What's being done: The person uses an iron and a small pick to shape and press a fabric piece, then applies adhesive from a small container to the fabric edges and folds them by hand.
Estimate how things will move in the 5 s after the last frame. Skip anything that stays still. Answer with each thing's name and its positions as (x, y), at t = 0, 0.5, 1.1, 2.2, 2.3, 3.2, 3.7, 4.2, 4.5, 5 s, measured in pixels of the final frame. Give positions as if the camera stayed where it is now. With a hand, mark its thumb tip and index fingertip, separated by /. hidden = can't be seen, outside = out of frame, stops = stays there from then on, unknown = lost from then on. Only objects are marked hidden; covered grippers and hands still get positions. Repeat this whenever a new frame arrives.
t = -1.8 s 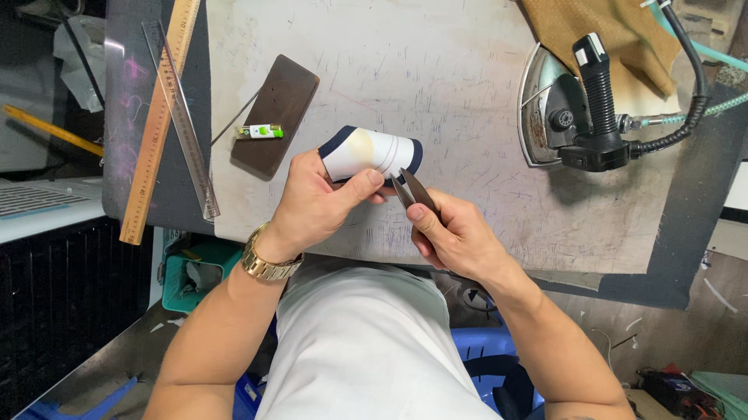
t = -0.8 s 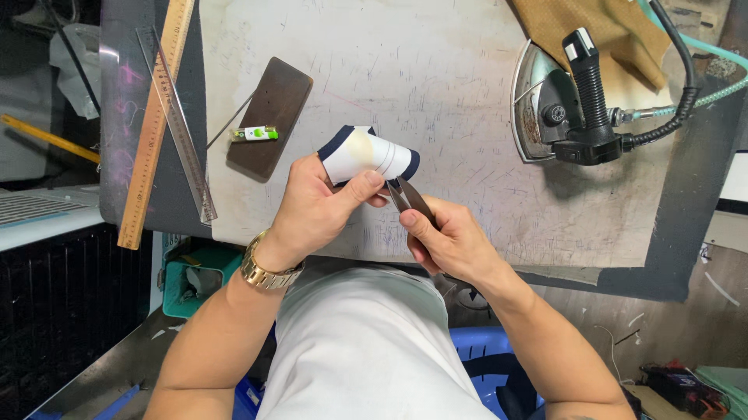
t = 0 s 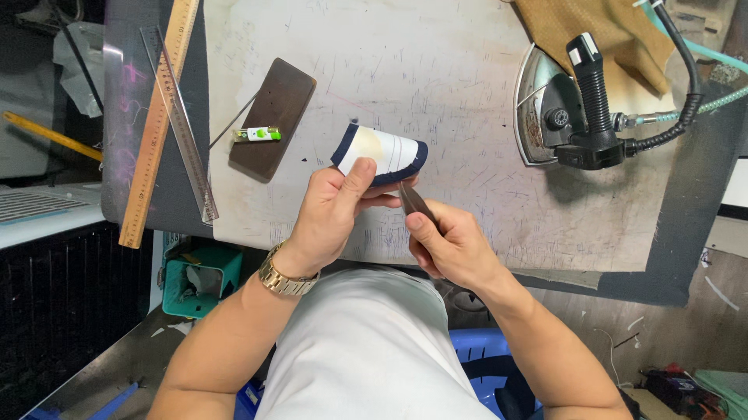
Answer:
navy and white fabric collar piece: (381, 154) (388, 157) (389, 165) (366, 185) (367, 186) (363, 216) (357, 211) (356, 217) (351, 219) (347, 229)
large metal tailor's scissors: (430, 229) (428, 226) (430, 235) (496, 204) stops
green and white lighter: (257, 134) (257, 134) (257, 134) (257, 134) (257, 134) (282, 197) (272, 187) (274, 182) (277, 181) (275, 175)
left hand: (375, 161)/(404, 169) (390, 165)/(409, 193) (394, 175)/(385, 224) (314, 156)/(316, 142) (288, 143)/(283, 126) (304, 177)/(301, 220) (288, 168)/(281, 212) (291, 163)/(276, 204) (292, 163)/(276, 203) (289, 155)/(274, 199)
right hand: (414, 207)/(415, 247) (404, 196)/(413, 243) (420, 202)/(416, 238) (401, 181)/(403, 165) (399, 181)/(403, 163) (393, 187)/(411, 169) (386, 183)/(402, 165) (383, 188)/(400, 168) (378, 191)/(395, 171) (373, 204)/(388, 184)

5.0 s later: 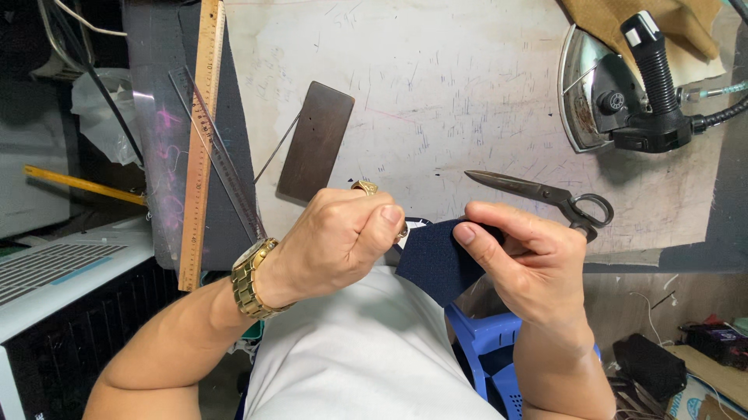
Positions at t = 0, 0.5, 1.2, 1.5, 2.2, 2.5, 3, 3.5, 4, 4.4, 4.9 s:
navy and white fabric collar piece: (441, 259) (437, 264) (447, 252) (439, 241) (409, 166) (406, 158) (405, 158) (405, 158) (408, 159) (411, 162) (413, 165)
green and white lighter: (399, 231) (395, 229) (390, 227) (371, 231) (387, 213) (392, 208) (398, 201) (399, 203) (370, 182) (375, 189) (379, 196)
left hand: (397, 203)/(377, 245) (410, 212)/(378, 246) (410, 224)/(394, 246) (414, 264)/(408, 237) (395, 200)/(374, 222) (397, 193)/(370, 224) (394, 189)/(375, 221) (394, 184)/(378, 219) (400, 185)/(377, 209) (400, 188)/(379, 213) (409, 194)/(381, 221)
right hand: (463, 229)/(479, 208) (462, 233)/(477, 212) (478, 223)/(493, 200) (476, 218)/(491, 197) (426, 194)/(414, 214) (425, 192)/(410, 210) (423, 190)/(409, 209) (427, 189)/(412, 209) (426, 214)/(407, 213) (419, 218)/(405, 216) (414, 222)/(407, 227)

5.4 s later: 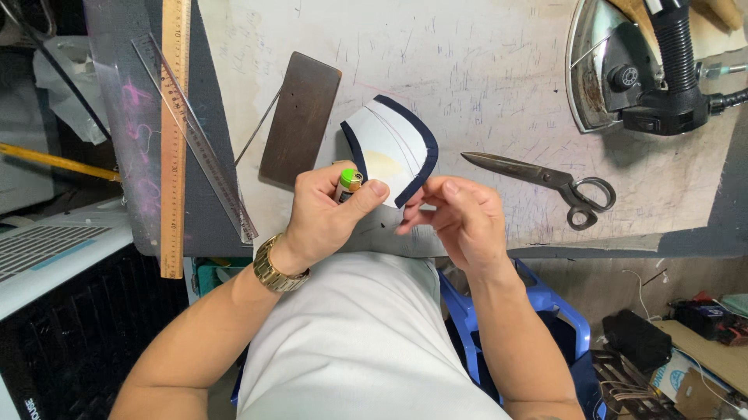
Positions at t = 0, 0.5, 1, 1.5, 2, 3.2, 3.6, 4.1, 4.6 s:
navy and white fabric collar piece: (392, 147) (399, 139) (398, 134) (388, 131) (402, 202) (379, 154) (360, 149) (350, 147) (353, 147)
green and white lighter: (348, 186) (345, 189) (417, 179) (397, 170) (375, 160) (359, 89) (442, 190) stops
left hand: (379, 179)/(352, 208) (375, 169)/(375, 198) (408, 155)/(408, 200) (409, 154)/(399, 195) (407, 186)/(385, 181) (379, 126)/(364, 111) (445, 175)/(440, 200) (445, 180)/(438, 210) (435, 174)/(442, 209)
right hand: (447, 186)/(411, 183) (412, 183)/(411, 172) (440, 190)/(443, 172) (430, 199)/(435, 173) (427, 213)/(438, 162) (460, 192)/(465, 180) (441, 206)/(448, 178) (439, 212)/(442, 182) (452, 187)/(439, 184)

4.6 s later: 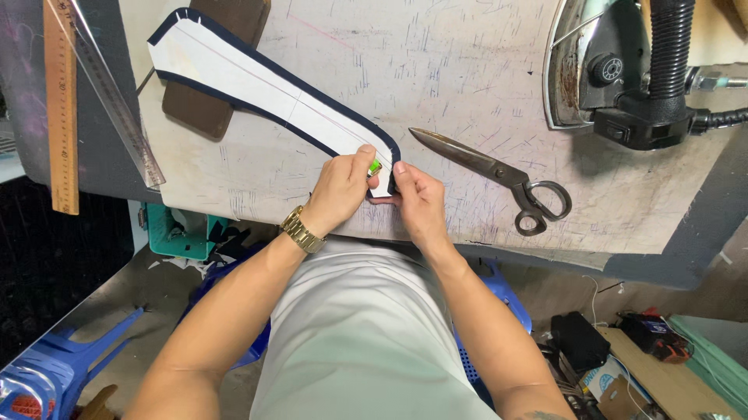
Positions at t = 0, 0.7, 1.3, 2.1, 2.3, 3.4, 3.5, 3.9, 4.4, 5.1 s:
left hand: (369, 148)/(375, 189) (374, 141)/(375, 183) (371, 148)/(374, 182) (359, 140)/(376, 182) (368, 141)/(376, 183) (355, 135)/(376, 178) (351, 135)/(375, 179) (359, 138)/(376, 182) (374, 151)/(373, 188) (362, 149)/(372, 189)
right hand: (392, 166)/(381, 160) (445, 127)/(400, 131) (443, 132)/(398, 137) (433, 130)/(403, 132) (428, 129)/(397, 135) (391, 150)/(398, 133) (394, 150)/(402, 129) (416, 154)/(413, 152) (411, 160)/(412, 155) (399, 160)/(406, 151)

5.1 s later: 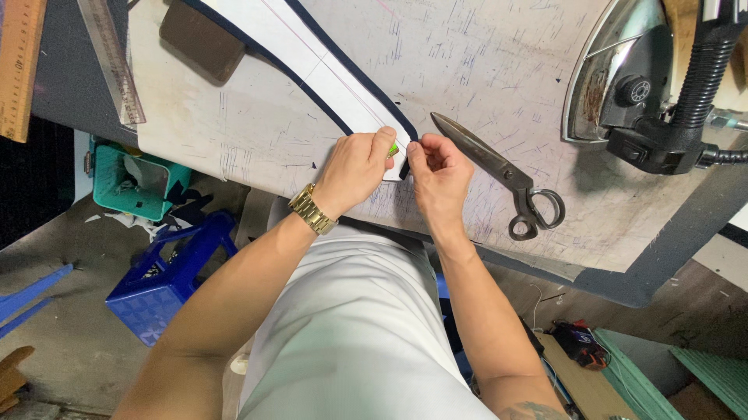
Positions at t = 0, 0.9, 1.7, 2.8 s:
navy and white fabric collar piece: (307, 58) (306, 61) (303, 55) (326, 73)
left hand: (387, 125)/(387, 170) (399, 146)/(383, 177) (370, 143)/(373, 166) unknown
right hand: (413, 145)/(421, 138) (423, 166)/(427, 156) (439, 153)/(430, 147) (443, 170)/(454, 170)

